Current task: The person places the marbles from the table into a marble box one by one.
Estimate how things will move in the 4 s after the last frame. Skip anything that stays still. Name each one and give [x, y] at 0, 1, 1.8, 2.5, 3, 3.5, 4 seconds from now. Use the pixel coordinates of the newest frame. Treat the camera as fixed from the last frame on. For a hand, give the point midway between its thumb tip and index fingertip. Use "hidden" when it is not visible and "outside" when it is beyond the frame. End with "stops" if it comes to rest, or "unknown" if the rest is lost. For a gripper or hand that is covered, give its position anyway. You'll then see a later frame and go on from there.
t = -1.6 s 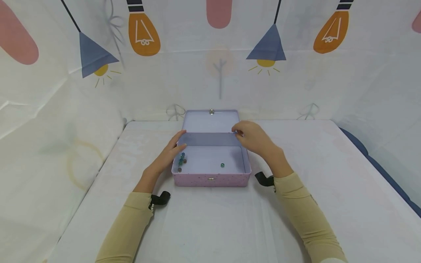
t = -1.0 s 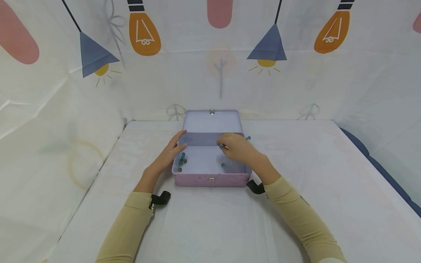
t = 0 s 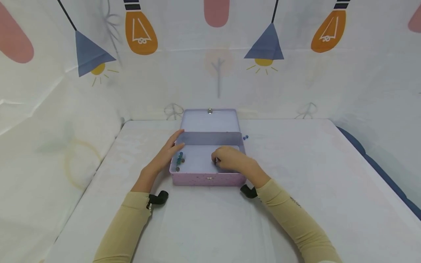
right hand: [216, 164] [222, 135] [243, 124] [243, 127] [246, 133] [248, 136] [248, 137]

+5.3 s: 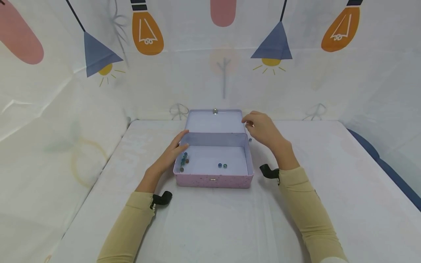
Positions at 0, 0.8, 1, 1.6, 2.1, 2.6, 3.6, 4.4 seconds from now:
bright blue glass marble: [247, 123] [231, 135] [230, 139] [227, 147] [229, 151] [229, 150] [185, 165] [185, 165]
right hand: [247, 124] [230, 137] [228, 141] [226, 149] [230, 153] [228, 153] [240, 131] [253, 131]

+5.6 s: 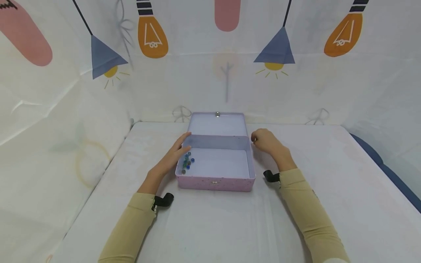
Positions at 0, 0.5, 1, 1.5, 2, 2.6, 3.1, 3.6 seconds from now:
blue glass marble: [254, 140] [259, 132] [257, 127] [240, 135] [227, 149] [217, 166] [219, 169] [219, 165]
right hand: [256, 141] [259, 131] [258, 126] [241, 137] [226, 153] [217, 169] [220, 173] [218, 170]

